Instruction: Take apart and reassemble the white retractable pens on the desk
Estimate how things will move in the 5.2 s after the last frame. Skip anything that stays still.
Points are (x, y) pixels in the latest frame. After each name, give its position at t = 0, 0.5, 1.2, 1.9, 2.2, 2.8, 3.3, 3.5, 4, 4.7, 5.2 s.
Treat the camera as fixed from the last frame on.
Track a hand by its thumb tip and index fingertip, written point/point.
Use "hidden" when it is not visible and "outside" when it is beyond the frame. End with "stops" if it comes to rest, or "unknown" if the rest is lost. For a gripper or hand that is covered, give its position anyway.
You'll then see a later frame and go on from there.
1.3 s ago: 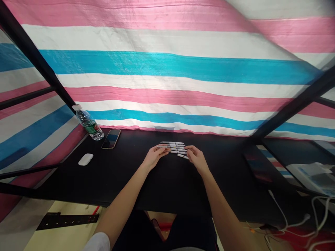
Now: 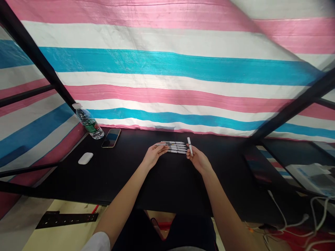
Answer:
white retractable pen: (190, 146) (192, 147) (183, 149) (179, 150) (179, 150) (177, 150) (181, 148) (181, 148) (183, 148) (184, 148) (192, 147)
left hand: (164, 144)/(165, 143) (164, 144)/(165, 143) (167, 147)/(169, 146) (169, 148)/(169, 152) (169, 148)/(168, 153) (172, 152)/(171, 148) (169, 147)/(169, 148) (169, 148)/(169, 146) (167, 146)/(168, 150) stops
right hand: (191, 146)/(188, 145) (189, 148)/(188, 145) (188, 147)/(185, 148) (185, 150)/(180, 149) (184, 149)/(180, 149) (185, 148)/(181, 148) (187, 147)/(182, 147) (187, 147)/(182, 147) (188, 147)/(184, 146) (188, 147)/(184, 147) (195, 144)/(192, 145)

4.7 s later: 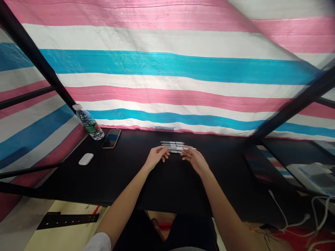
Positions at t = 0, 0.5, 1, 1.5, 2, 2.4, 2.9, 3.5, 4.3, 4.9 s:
white retractable pen: (184, 149) (192, 147) (197, 151) (197, 152) (182, 153) (177, 155) (175, 154) (174, 153) (172, 179) (173, 179)
white retractable pen: (172, 142) (172, 142) (172, 142) (172, 142) (172, 142) (172, 142) (172, 142) (175, 142) (174, 164) (173, 164)
bunch of white retractable pens: (174, 149) (174, 149) (174, 149) (174, 149) (174, 149) (174, 149) (174, 149) (176, 148) (173, 171) (173, 172)
left hand: (169, 147)/(169, 150) (167, 145)/(169, 148) (167, 145)/(168, 149) (168, 147)/(169, 150) (173, 158)/(174, 156) (168, 156)/(170, 155) (169, 155)/(171, 152) (173, 148)/(172, 140) (170, 175)/(172, 163) (173, 156)/(172, 159)
right hand: (188, 147)/(184, 147) (195, 144)/(192, 145) (214, 144)/(207, 149) (210, 146)/(209, 152) (194, 147)/(190, 151) (188, 153)/(187, 155) (184, 152)/(185, 150) (174, 148)/(175, 140) (175, 173)/(176, 162) (180, 149)/(178, 152)

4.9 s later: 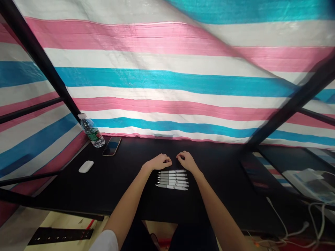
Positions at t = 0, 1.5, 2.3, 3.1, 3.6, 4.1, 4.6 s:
white retractable pen: (172, 172) (171, 161) stops
left hand: (172, 163)/(171, 166) (170, 161)/(169, 162) (169, 160)/(168, 160) (168, 159)/(169, 159) (163, 159)/(165, 160) stops

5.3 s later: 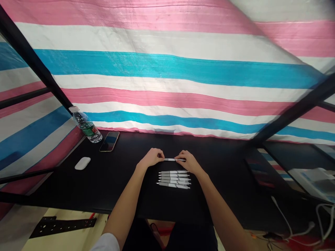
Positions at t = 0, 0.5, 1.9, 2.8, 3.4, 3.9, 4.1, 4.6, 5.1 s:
white retractable pen: (172, 160) (171, 159) (174, 154) (173, 152) (173, 155) stops
left hand: (164, 159)/(165, 160) (164, 160)/(164, 161) (168, 152)/(168, 152) stops

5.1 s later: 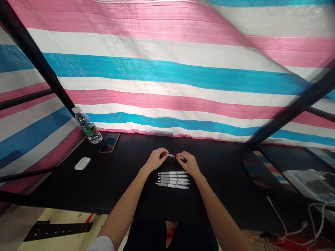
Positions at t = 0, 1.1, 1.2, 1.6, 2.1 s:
left hand: (168, 155)/(169, 155) (159, 155)/(163, 151) (160, 155)/(164, 151) (160, 155)/(164, 151) (167, 157)/(169, 152)

